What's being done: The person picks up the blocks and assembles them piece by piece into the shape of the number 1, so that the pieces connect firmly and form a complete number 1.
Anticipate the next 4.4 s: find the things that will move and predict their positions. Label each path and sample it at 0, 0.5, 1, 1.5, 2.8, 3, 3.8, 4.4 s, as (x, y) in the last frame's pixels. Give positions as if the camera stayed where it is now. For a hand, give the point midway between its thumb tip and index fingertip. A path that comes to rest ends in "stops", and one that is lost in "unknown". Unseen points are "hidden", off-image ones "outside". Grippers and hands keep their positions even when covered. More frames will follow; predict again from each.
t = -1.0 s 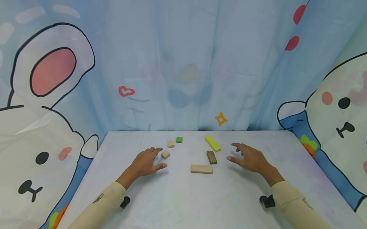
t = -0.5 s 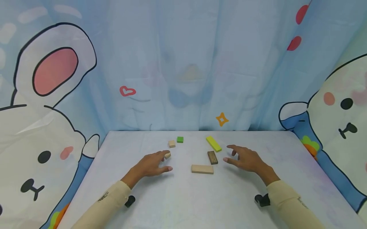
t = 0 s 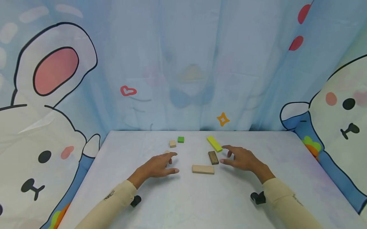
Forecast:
left hand: (189, 161) (196, 161) (201, 164) (204, 167) (206, 168) stops
right hand: (230, 153) (227, 155) (225, 156) stops

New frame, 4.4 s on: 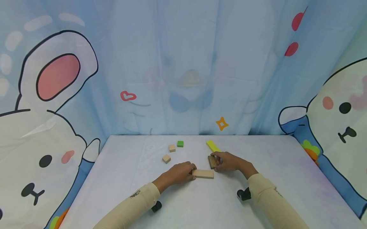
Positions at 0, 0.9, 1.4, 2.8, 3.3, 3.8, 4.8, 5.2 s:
long light wooden block: (203, 174) (203, 174) (201, 174) (197, 174) (195, 175) stops
dark brown wooden block: (212, 162) (212, 163) (213, 163) (210, 163) (209, 162) (207, 161) (204, 161) (204, 162)
left hand: (205, 172) (205, 173) (204, 172) (200, 174) (198, 174) stops
right hand: (222, 161) (222, 162) (223, 162) (220, 161) (219, 161) (217, 160) (214, 160) (213, 160)

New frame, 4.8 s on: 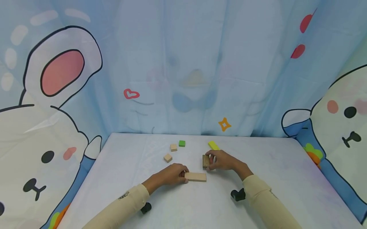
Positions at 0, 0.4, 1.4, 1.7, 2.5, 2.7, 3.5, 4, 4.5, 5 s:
dark brown wooden block: (206, 162) (205, 162) (203, 163) (202, 164) (199, 164) (199, 164) (196, 166) stops
right hand: (215, 161) (215, 161) (212, 162) (212, 162) (209, 163) (208, 163) (206, 165) (205, 165) unknown

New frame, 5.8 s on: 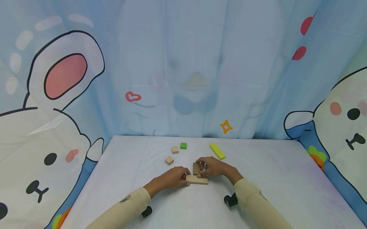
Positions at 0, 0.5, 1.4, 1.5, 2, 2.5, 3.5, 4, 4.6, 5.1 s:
right hand: (206, 168) (206, 168) (206, 168) (206, 168) (207, 167) (213, 162) (227, 152) (231, 150) stops

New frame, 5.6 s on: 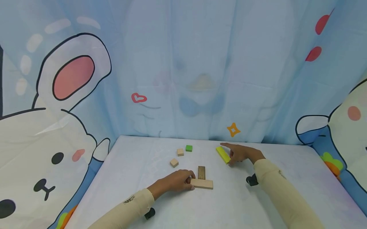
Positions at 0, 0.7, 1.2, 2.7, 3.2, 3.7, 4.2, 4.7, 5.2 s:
long yellow block: (224, 155) (223, 154) (223, 155) (220, 156) (218, 157) (216, 156) (214, 157) (213, 157) (210, 156)
right hand: (233, 154) (232, 154) (233, 154) (230, 155) (228, 156) (226, 156) (224, 156) (223, 156) (219, 155)

